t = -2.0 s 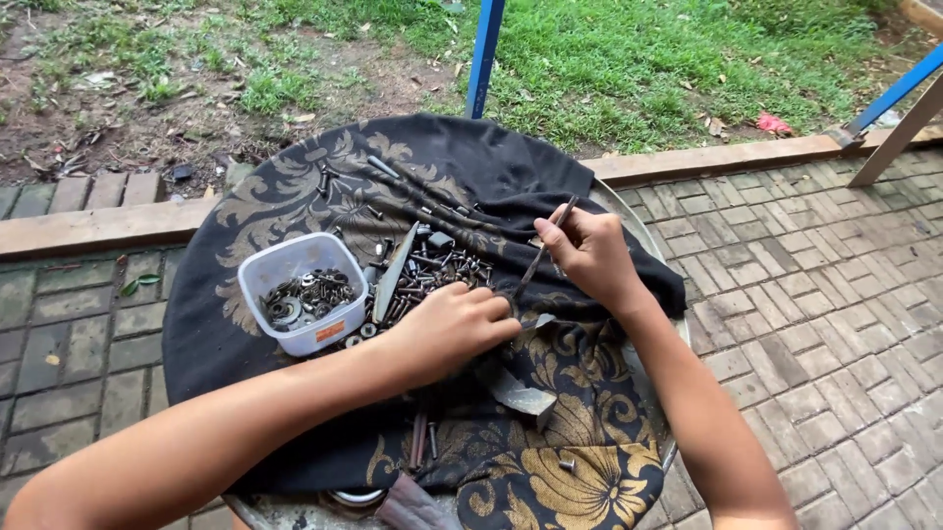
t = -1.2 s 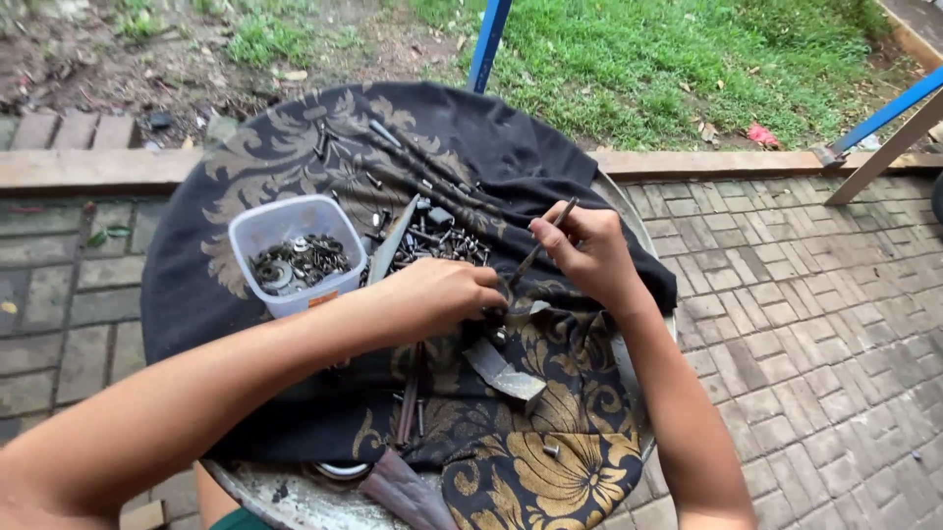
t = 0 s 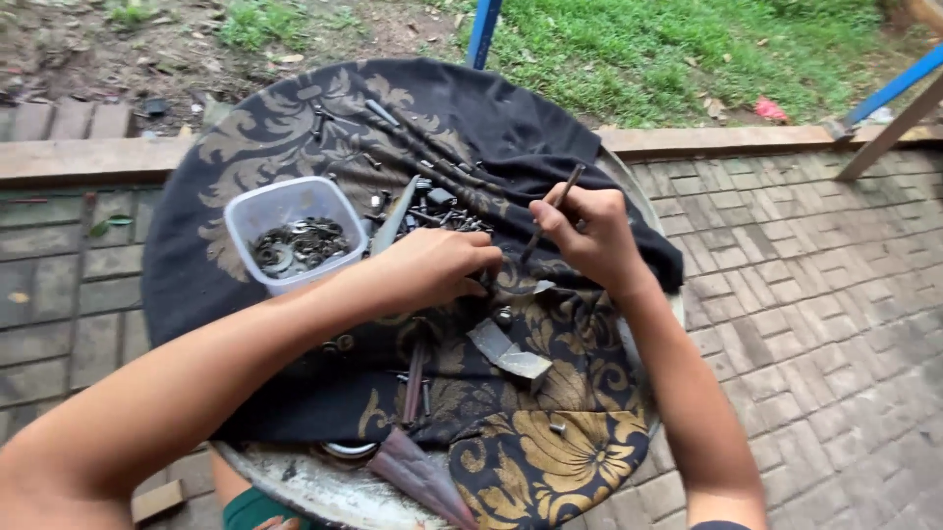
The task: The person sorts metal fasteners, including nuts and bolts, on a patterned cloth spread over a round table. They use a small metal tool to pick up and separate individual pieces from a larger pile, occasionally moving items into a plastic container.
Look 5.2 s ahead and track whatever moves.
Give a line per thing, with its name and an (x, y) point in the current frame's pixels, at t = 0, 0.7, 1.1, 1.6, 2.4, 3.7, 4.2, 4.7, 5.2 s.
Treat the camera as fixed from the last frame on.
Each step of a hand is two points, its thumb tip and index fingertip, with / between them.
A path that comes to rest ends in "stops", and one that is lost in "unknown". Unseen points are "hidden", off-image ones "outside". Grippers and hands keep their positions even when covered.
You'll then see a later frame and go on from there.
thin metal tool: (551, 213) (547, 221) (538, 228) (538, 223) (534, 226) (547, 222) (540, 224) (565, 208) (547, 219)
left hand: (483, 295)/(486, 271) (484, 294)/(477, 278) (479, 282)/(487, 273) (483, 287)/(479, 278) (483, 285)/(482, 276) (498, 285)/(503, 262) (499, 277)/(490, 272) (502, 281)/(497, 267) (498, 284)/(492, 270)
right hand: (533, 202)/(541, 223) (523, 227)/(523, 254) (524, 221)/(523, 247) (523, 213)/(526, 235) (518, 219)/(523, 242) (531, 215)/(533, 236) (523, 219)/(528, 239) (551, 196)/(553, 216) (532, 209)/(538, 230)

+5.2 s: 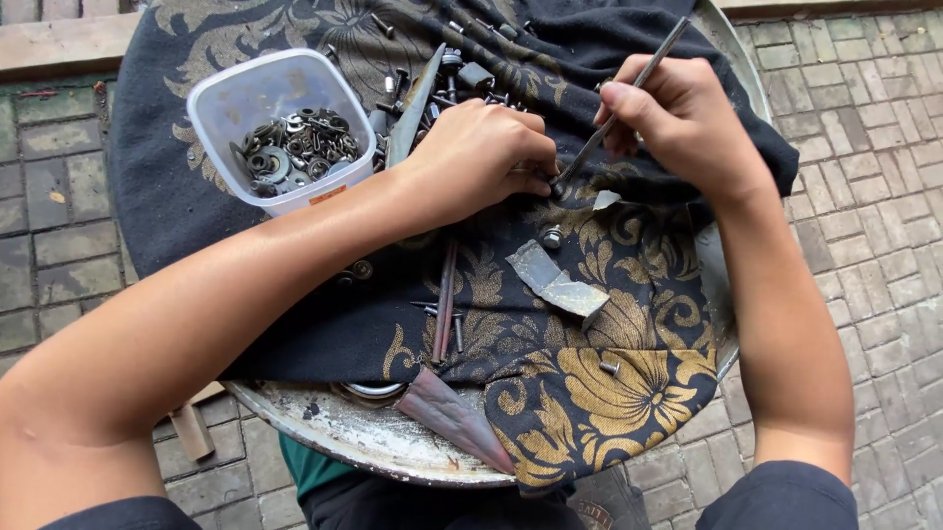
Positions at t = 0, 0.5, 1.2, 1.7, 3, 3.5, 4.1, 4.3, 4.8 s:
thin metal tool: (622, 103) (636, 100) (655, 98) (677, 94) (633, 106) (627, 115) (628, 117) (625, 120) (629, 113)
left hand: (547, 193)/(540, 174) (551, 191)/(551, 168) (556, 185)/(553, 176) (581, 216)/(538, 200) (571, 269)/(563, 256) (517, 249)/(530, 256) (526, 249)/(535, 249) (512, 243)/(531, 248) (516, 204)/(526, 213)
right hand: (602, 89)/(607, 120) (618, 82)/(620, 113) (639, 88)/(630, 82) (661, 99)/(648, 80) (621, 98)/(615, 109) (616, 99)/(609, 110) stops

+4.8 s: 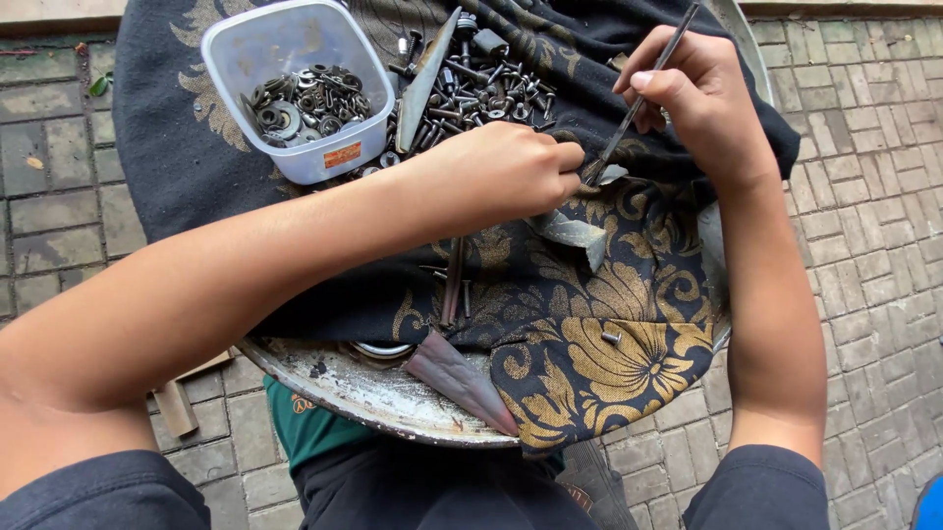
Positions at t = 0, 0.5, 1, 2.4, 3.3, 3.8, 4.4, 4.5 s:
thin metal tool: (644, 91) (641, 95) (641, 95) (647, 81) (640, 93) (800, 23) (690, 37) (716, 24)
left hand: (526, 179)/(536, 187) (548, 206)/(546, 205) (542, 195)/(543, 194) (559, 188)/(558, 191) (575, 185)/(553, 176) (526, 198)/(539, 203) (517, 179)/(535, 183) (516, 141)/(517, 161)
right hand: (635, 78)/(621, 90) (631, 82)/(620, 92) (632, 84)/(618, 91) (628, 87)/(616, 96) (626, 90)/(616, 98) outside/(785, 21) (674, 18)/(659, 47) (707, 5)/(688, 27)

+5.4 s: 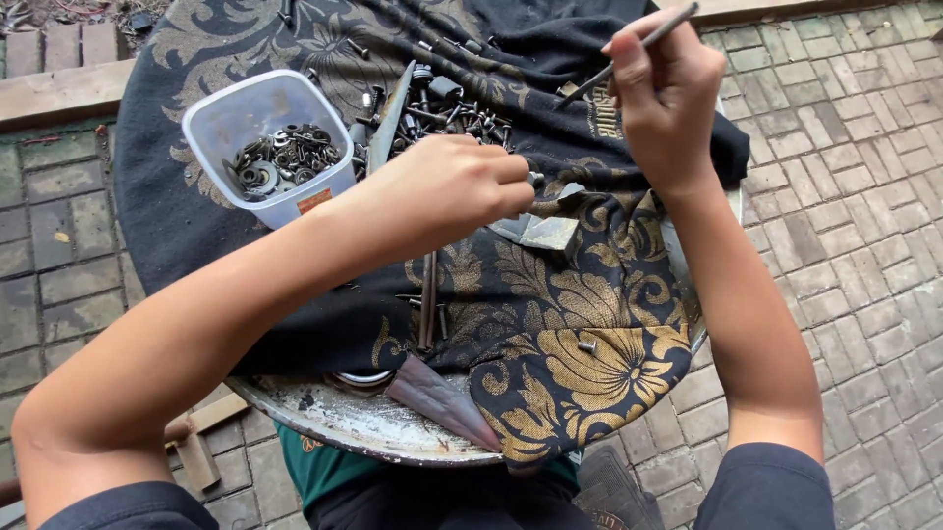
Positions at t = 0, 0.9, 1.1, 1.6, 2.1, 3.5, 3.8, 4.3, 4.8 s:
thin metal tool: (628, 56) (617, 81) (605, 85) (598, 90) (598, 90) (595, 91) (595, 86) (595, 88) (582, 98)
left hand: (490, 198)/(492, 206) (454, 201)/(477, 209) (459, 209)/(491, 213) (481, 203)/(494, 213) (495, 223)/(488, 209) (499, 217)/(485, 210) (485, 197)/(491, 203) (474, 204)/(486, 207) (481, 207)/(486, 206)
right hand: (621, 35)/(613, 54) (624, 44)/(617, 67) (599, 51)/(607, 69) (598, 49)/(605, 75) (597, 47)/(606, 70) (593, 52)/(601, 78) (597, 45)/(602, 79) (597, 51)/(600, 84) (587, 65)/(592, 89)

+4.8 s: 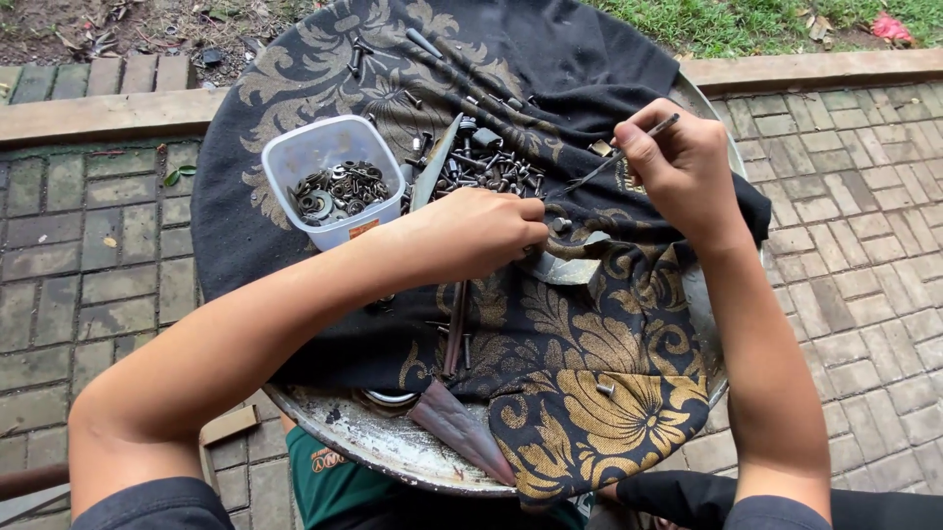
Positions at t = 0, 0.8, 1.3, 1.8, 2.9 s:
thin metal tool: (613, 156) (626, 145) (628, 144) (626, 143) (607, 158)
left hand: (512, 246)/(516, 245) (515, 256)/(521, 244) (518, 256)/(526, 244) (523, 255)/(535, 242) (526, 249)/(529, 235)
right hand: (619, 127)/(622, 148) (613, 121)/(609, 156) (607, 128)/(601, 165) (605, 127)/(598, 163) (597, 125)/(618, 164)

